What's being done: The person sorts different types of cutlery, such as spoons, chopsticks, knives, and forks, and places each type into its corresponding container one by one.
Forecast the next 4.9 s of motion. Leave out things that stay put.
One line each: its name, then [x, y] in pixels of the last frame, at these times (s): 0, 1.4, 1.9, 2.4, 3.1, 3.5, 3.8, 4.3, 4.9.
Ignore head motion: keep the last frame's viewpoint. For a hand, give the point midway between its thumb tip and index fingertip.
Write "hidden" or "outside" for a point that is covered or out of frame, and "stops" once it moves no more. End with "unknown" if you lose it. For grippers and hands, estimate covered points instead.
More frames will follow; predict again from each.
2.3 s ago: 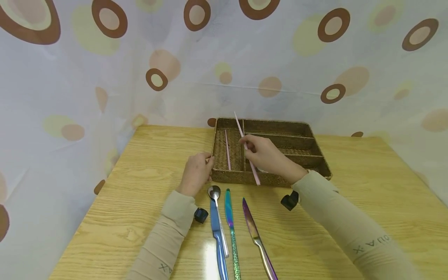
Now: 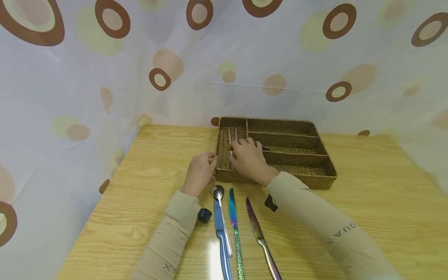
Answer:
purple and gold knife: [261, 240] [262, 241] [271, 243] [278, 235] [295, 212] [298, 185] [294, 160] [290, 135] [286, 130]
right hand: [236, 152] [273, 250] [281, 249] [291, 243] [301, 220] [304, 194] [300, 163] [296, 138] [288, 130]

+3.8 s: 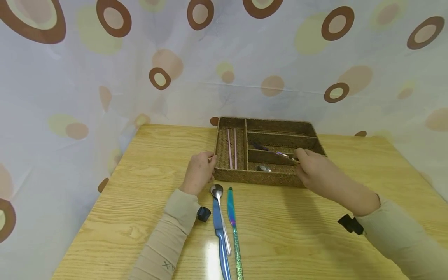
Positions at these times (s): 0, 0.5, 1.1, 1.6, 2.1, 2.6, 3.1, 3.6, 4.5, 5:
purple and gold knife: [293, 159] [288, 135] [284, 130] [281, 131] [282, 133] hidden hidden hidden hidden hidden
teal knife with green patterned handle: [235, 233] [235, 233] [235, 233] [235, 233] [235, 233] [235, 233] [235, 233] [235, 233] [235, 232] [248, 236]
right hand: [298, 163] [294, 138] [287, 130] [286, 131] [285, 134] [285, 135] [287, 135] [267, 171] [239, 236] [246, 236]

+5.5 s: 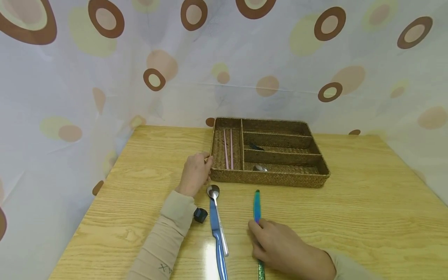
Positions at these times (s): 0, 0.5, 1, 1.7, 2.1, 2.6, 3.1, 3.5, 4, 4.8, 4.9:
teal knife with green patterned handle: [259, 236] [267, 236] [280, 234] [280, 233] [281, 231] [285, 209] [286, 181] [280, 159] [282, 134] [289, 124] [289, 124]
right hand: [259, 236] [275, 235] [285, 235] [286, 234] [283, 230] [286, 208] [287, 181] [282, 160] [281, 137] [288, 125] [288, 125]

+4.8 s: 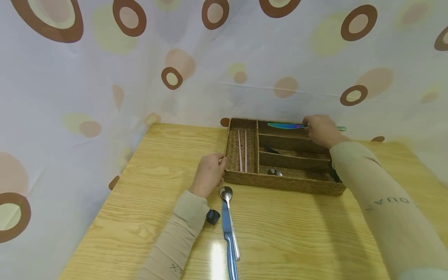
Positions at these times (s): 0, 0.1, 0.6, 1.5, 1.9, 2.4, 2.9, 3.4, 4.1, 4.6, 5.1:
teal knife with green patterned handle: [307, 127] [307, 128] [298, 133] hidden hidden hidden hidden hidden hidden hidden hidden
silver spoon: [231, 222] [231, 222] [231, 222] [231, 222] [231, 222] [231, 222] [231, 222] [231, 222] [232, 221] [238, 218] [243, 217]
right hand: [307, 129] [307, 128] [298, 134] [291, 138] [292, 138] [293, 134] [281, 157] [254, 217] [243, 233] [252, 232] [260, 230]

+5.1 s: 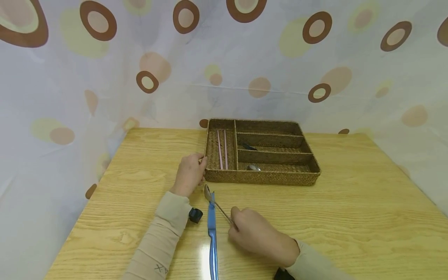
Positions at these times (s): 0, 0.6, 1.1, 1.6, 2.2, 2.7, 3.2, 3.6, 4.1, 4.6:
silver spoon: [225, 213] [240, 210] [262, 189] [272, 167] [275, 162] [272, 166] [271, 170] stops
right hand: [241, 223] [259, 213] [278, 193] [288, 170] [289, 162] [287, 166] [287, 168] [287, 166] [276, 163] [236, 211]

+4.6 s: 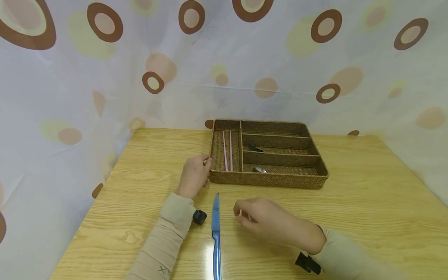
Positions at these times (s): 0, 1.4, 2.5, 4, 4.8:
blue knife: [216, 237] [229, 236] [264, 209] [279, 125] [277, 134]
right hand: [241, 214] [230, 244] [271, 213] [287, 127] [279, 134]

